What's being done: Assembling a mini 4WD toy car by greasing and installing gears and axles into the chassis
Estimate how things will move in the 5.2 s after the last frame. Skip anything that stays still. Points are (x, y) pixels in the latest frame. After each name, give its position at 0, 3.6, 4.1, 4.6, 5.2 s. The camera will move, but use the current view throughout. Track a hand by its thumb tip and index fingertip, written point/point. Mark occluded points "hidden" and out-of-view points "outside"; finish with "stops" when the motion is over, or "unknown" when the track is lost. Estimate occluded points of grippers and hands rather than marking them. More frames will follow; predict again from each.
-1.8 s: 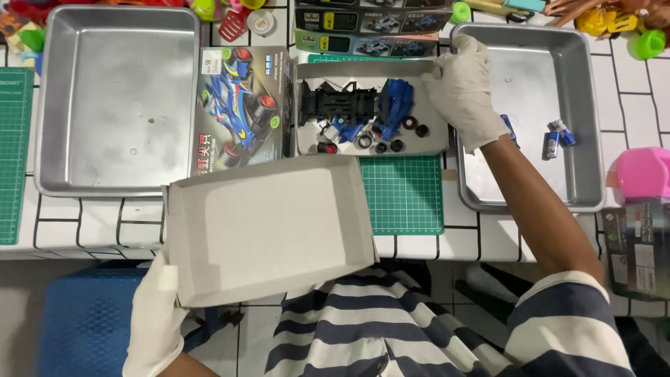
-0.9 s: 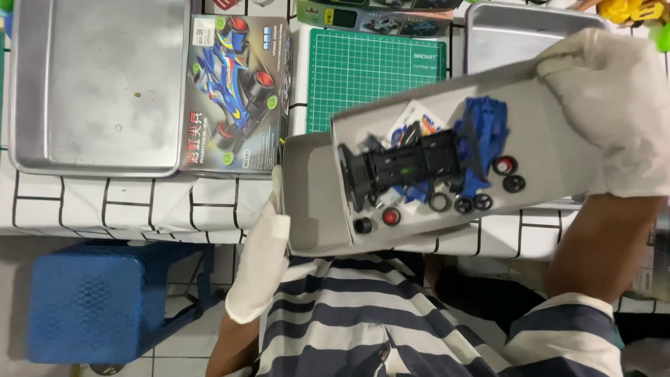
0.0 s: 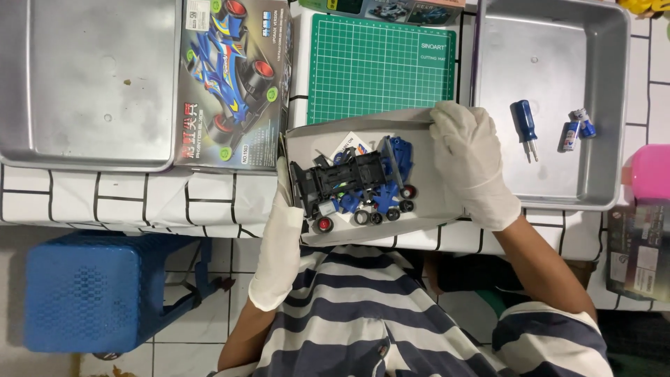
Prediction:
gray cardboard parts box: (375, 176) hidden hidden hidden (381, 75)
colorful sticker sheet: (353, 149) hidden hidden hidden (347, 63)
black car chassis: (343, 178) (537, 125) stops
blue car body shell: (397, 162) (562, 151) stops
left hand: (303, 195)/(284, 153) (356, 210)/(376, 179) (359, 211)/(377, 179) (339, 214)/(365, 179) (344, 212)/(354, 181)

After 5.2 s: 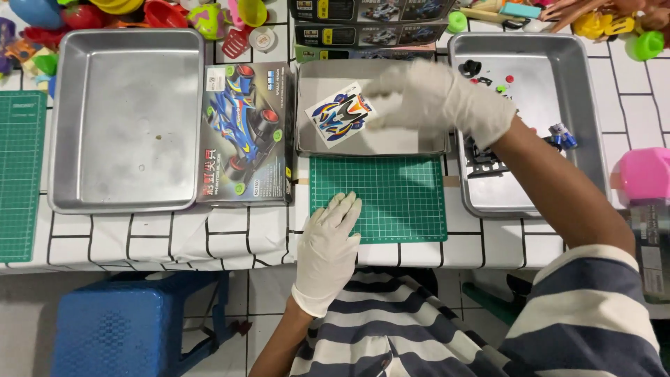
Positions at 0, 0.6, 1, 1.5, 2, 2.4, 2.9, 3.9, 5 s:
gray cardboard parts box: (372, 108) (372, 94) stops
black car chassis: (482, 155) (482, 155) (482, 155) (482, 155) (519, 119) (545, 112) (399, 194) stops
left hand: (352, 232)/(358, 202) (353, 229)/(358, 200) (354, 234)/(362, 205) (331, 224)/(343, 203) (356, 234)/(365, 205) (345, 233)/(362, 201) (354, 216)/(352, 179) (347, 219)/(360, 186) (342, 224)/(362, 185)
right hand: (364, 114)/(361, 93) (386, 139)/(386, 132) (491, 107)/(484, 96) (534, 175)/(543, 133) (496, 150)/(519, 124) (506, 149)/(519, 116) (438, 162)/(430, 137) (519, 105)/(506, 105) (522, 139)/(528, 139)

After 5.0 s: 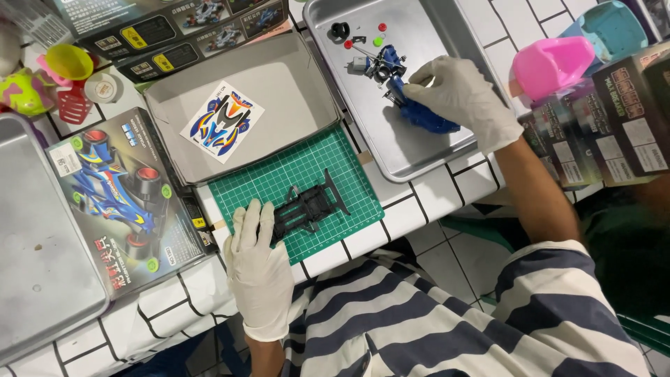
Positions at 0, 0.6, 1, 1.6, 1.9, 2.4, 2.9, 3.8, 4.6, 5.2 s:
blue car body shell: (429, 116) (429, 116) (461, 90) (468, 80) (410, 136) stops
blue plastic spoiler: (400, 89) (424, 60) (409, 59) (409, 59) (409, 59) (422, 60) (424, 80) stops
stubby blue screwdriver: (389, 57) (389, 57) (389, 57) (389, 57) (389, 57) (400, 52) (410, 48) (415, 29) stops
left hand: (269, 251)/(271, 205) (271, 246)/(271, 206) (273, 244)/(271, 205) (272, 244)/(271, 205) (274, 243)/(272, 205) (273, 244)/(272, 205) (274, 243)/(272, 205) (254, 261)/(270, 218) (267, 261)/(288, 235) (270, 247)/(276, 231)
right hand: (407, 88)/(414, 84) (436, 69)/(434, 58) (450, 105)/(447, 74) (456, 84)/(458, 44) (394, 99)/(391, 75) (412, 75)/(413, 70) (434, 51)/(420, 42) (424, 54)/(410, 55) (418, 59)/(408, 49) (412, 62)/(404, 59)

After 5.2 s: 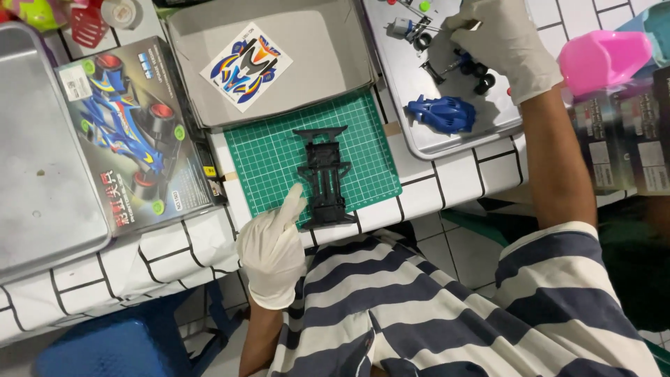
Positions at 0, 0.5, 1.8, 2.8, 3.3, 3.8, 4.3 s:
small metal contact strip: (471, 24) (402, 67) (320, 150) (321, 158) stops
small metal contact strip: hidden hidden hidden hidden (431, 26) (416, 36) (369, 89)
left hand: (288, 204)/(296, 188) (284, 185)/(288, 149) (257, 171)/(277, 149) (315, 203)/(301, 157) (310, 198)/(299, 159) (301, 194)/(299, 159) (316, 197)/(303, 161)
right hand: (461, 32)/(452, 28) (390, 65)/(386, 58) (336, 158)/(321, 143) (438, 20)/(428, 15) (454, 37)/(433, 19) (431, 40)/(415, 31) (389, 102)/(367, 90)

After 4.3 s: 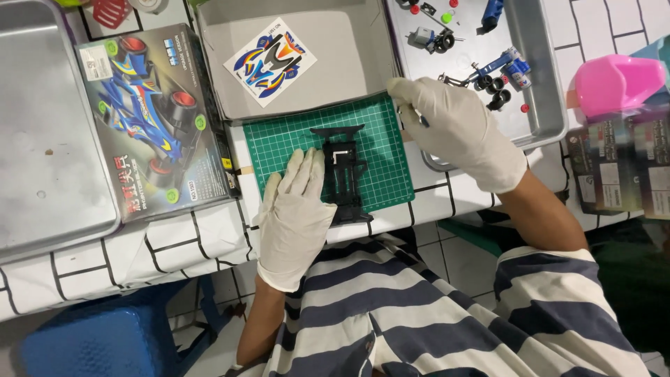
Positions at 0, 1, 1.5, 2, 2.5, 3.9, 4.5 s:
small metal contact strip: (394, 92) (355, 136) (353, 141) (339, 152) (342, 157) (345, 161) (346, 161)
left hand: (329, 195)/(319, 158) (326, 189)/(316, 154) (313, 186)/(311, 150) (288, 180)/(311, 154) (291, 176)/(313, 152) (289, 181)/(314, 156) (287, 181)/(313, 157)
right hand: (412, 107)/(393, 93) (378, 147)/(362, 133) (357, 146)/(351, 132) (346, 158)/(340, 154) (348, 160)/(345, 159) (352, 165)/(347, 159) (356, 167)/(341, 154)

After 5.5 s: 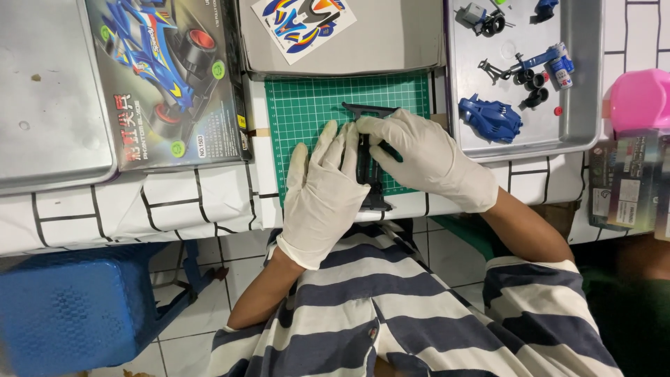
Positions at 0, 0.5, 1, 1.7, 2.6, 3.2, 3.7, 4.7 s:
small silver motor: (471, 16) (471, 16) (471, 16) hidden (579, 95) (397, 169) (431, 152) (428, 170)
tiny white pinion gear: hidden hidden hidden hidden hidden hidden (367, 157) (407, 167)
left hand: (301, 148)/(332, 125) (304, 153)/(335, 124) (371, 189)/(364, 128) (318, 185)/(340, 139) (324, 188)/(361, 134) (376, 163)/(384, 147) (374, 163)/(378, 153) (401, 180)/(403, 167)
right hand: (374, 149)/(360, 127) (385, 143)/(369, 118) (522, 28)/(505, 22) (535, 11)/(542, 12) (563, 92)/(588, 78) (377, 154)/(384, 153) (411, 158)/(419, 121) (427, 177)/(439, 152)

